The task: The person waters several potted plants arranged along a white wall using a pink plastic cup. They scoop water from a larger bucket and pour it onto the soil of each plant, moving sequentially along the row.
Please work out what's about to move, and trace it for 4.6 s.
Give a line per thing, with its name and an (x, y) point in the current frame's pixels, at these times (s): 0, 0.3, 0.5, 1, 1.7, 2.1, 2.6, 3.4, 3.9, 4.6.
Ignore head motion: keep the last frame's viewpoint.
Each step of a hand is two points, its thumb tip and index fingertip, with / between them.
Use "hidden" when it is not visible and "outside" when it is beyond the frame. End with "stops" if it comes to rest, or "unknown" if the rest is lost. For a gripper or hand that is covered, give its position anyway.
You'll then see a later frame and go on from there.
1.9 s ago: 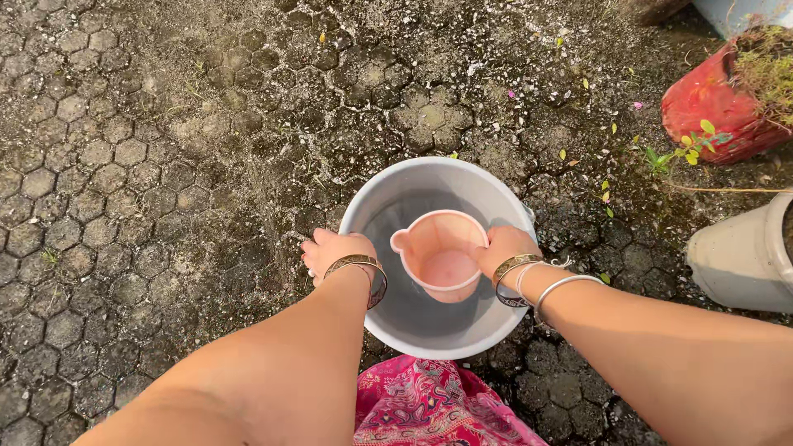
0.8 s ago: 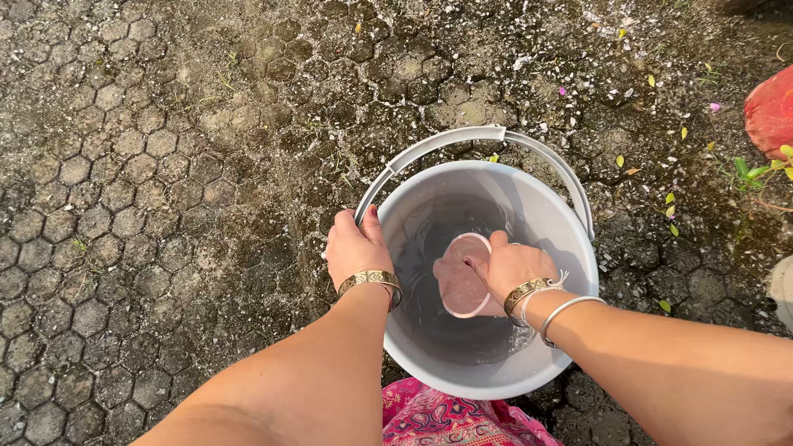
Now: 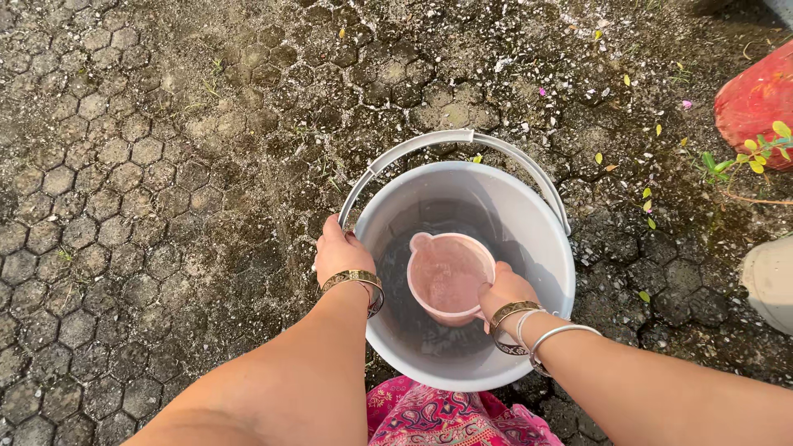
pink plastic cup: (451, 278) (464, 272) (474, 283) (501, 304) (528, 309) (484, 290) (458, 349) outside outside outside
grey plastic bucket: (462, 276) (455, 277) (461, 294) (453, 309) (388, 293) (333, 258) (338, 254) (493, 335) (575, 386) (618, 401)
left hand: (347, 235)/(338, 219) (355, 238)/(338, 235) (388, 238)/(373, 230) (423, 292)/(407, 277) (383, 289)/(369, 280) (343, 269)/(339, 270) (362, 274)/(342, 266) (502, 334)/(481, 309) (606, 398)/(578, 377) (616, 386)/(593, 363)
right hand: (489, 286)/(495, 280) (502, 289)/(509, 286) (510, 297)/(523, 289) (546, 338)/(546, 315) (583, 348)/(577, 313) (529, 334)/(537, 300) (487, 415)/(506, 388) outside outside outside

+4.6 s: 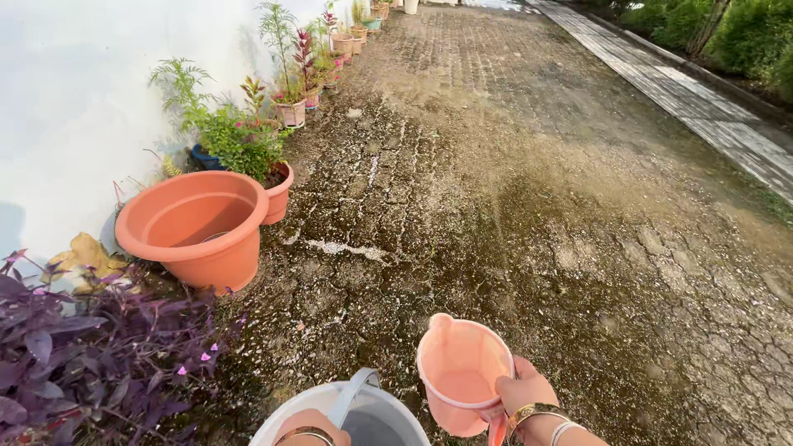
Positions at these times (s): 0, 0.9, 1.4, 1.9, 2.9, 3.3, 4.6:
pink plastic cup: (465, 374) (461, 248) (450, 200) (452, 162) (445, 129) (445, 134) (325, 80)
grey plastic bucket: (341, 422) (377, 248) (399, 204) (401, 164) (419, 147) (420, 159) hidden
left hand: (329, 419)/(321, 436) (385, 248)/(378, 259) (392, 196)/(385, 204) (402, 162)/(399, 171) (414, 143)/(412, 146) (404, 148)/(397, 151) (304, 83)/(303, 89)
right hand: (502, 379)/(500, 357) (488, 249)/(491, 239) (475, 199)/(477, 196) (470, 159)/(473, 156) (458, 130)/(458, 127) (459, 134)/(457, 132) (341, 67)/(331, 67)

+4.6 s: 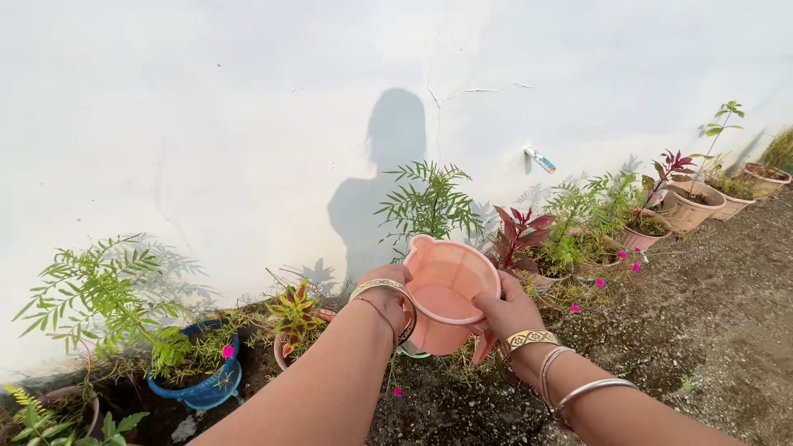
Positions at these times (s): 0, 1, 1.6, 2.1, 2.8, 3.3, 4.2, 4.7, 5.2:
pink plastic cup: (446, 295) (445, 191) (451, 206) (448, 211) (448, 217) (467, 200) (567, 194) (567, 187) (568, 186)
left hand: (408, 275)/(405, 280) (361, 208)/(357, 203) (382, 200)/(359, 177) (373, 207)/(352, 186) (377, 207)/(355, 185) (387, 204)/(362, 186) (486, 184)/(465, 166) (500, 181)/(481, 163) (502, 183)/(484, 168)
right hand: (480, 299)/(478, 276) (470, 164)/(461, 161) (471, 172)/(465, 178) (465, 174)/(461, 182) (469, 181)/(465, 186) (496, 171)/(494, 173) (598, 161)/(597, 162) (592, 153)/(587, 154) (592, 151)/(591, 153)

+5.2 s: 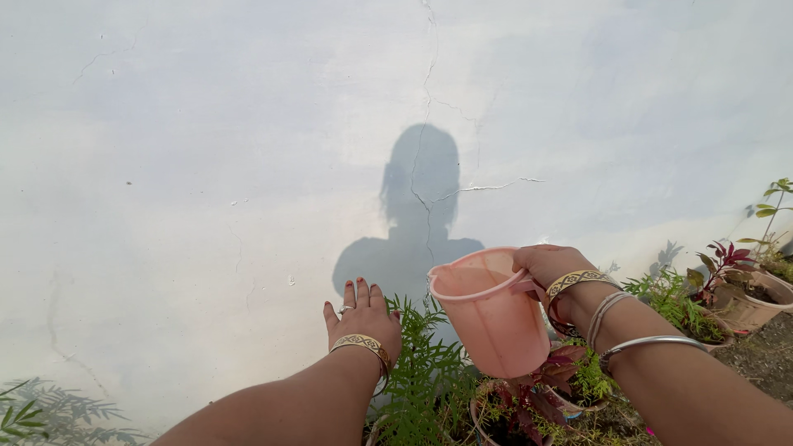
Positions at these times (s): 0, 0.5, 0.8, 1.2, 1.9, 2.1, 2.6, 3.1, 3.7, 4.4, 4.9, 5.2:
pink plastic cup: (491, 311) (488, 312) (490, 315) (491, 322) (589, 323) (599, 329) (592, 327) (588, 351) (595, 352) (606, 347) (680, 325) (663, 299)
left hand: (390, 313)/(372, 286) (390, 316)/(372, 286) (390, 316)/(372, 287) (393, 319)/(378, 289) (457, 303)/(441, 270) (474, 303)/(456, 273) (493, 309)/(472, 283) (471, 323)/(452, 296) unknown
right hand: (518, 261)/(519, 263) (512, 260)/(515, 260) (513, 261)/(515, 264) (515, 271)/(516, 273) (648, 266)/(643, 278) (650, 278)/(649, 285) (627, 280)/(626, 288) (623, 306)/(621, 306) (627, 304)/(626, 307) (650, 305)/(648, 303) (728, 283)/(736, 290) (697, 256)/(703, 260)

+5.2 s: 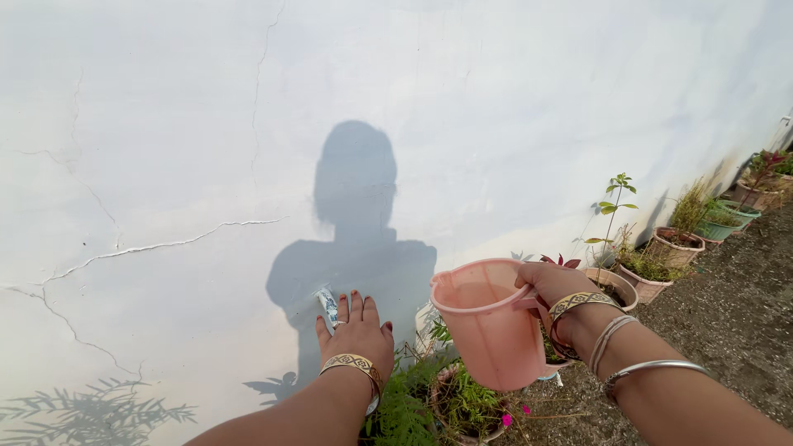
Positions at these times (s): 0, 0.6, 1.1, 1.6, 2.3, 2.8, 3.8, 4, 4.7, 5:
pink plastic cup: (489, 322) (479, 325) (475, 323) (470, 319) (471, 315) (474, 313) (539, 292) (539, 291) (523, 296) (517, 298)
right hand: (520, 274)/(525, 277) (498, 274)/(497, 278) (491, 275)/(489, 274) (484, 271)/(483, 270) (484, 262)/(482, 265) (494, 263)/(492, 267) (557, 250)/(555, 253) (553, 249)/(548, 250) (533, 251)/(529, 250) (527, 254)/(523, 252)

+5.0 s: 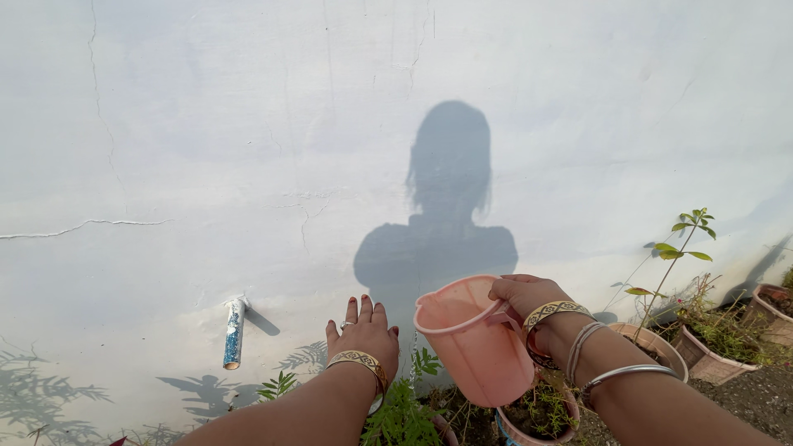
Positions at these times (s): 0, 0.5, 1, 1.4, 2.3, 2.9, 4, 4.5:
pink plastic cup: (475, 339) (475, 341) (481, 341) (485, 342) (503, 345) (578, 330) (614, 305) (600, 302)
left hand: (388, 330)/(375, 305) (388, 327)/(377, 303) (395, 326)/(383, 300) (399, 325)/(388, 299) (426, 330)/(414, 304) (489, 308)/(472, 287) (534, 282)/(514, 267) (530, 285)/(506, 270)
right hand: (493, 289)/(494, 285) (494, 290)/(496, 288) (502, 291)/(502, 288) (504, 290)/(502, 289) (543, 306)/(550, 309) (621, 294)/(632, 298) (638, 268)/(628, 266) (618, 266)/(606, 260)

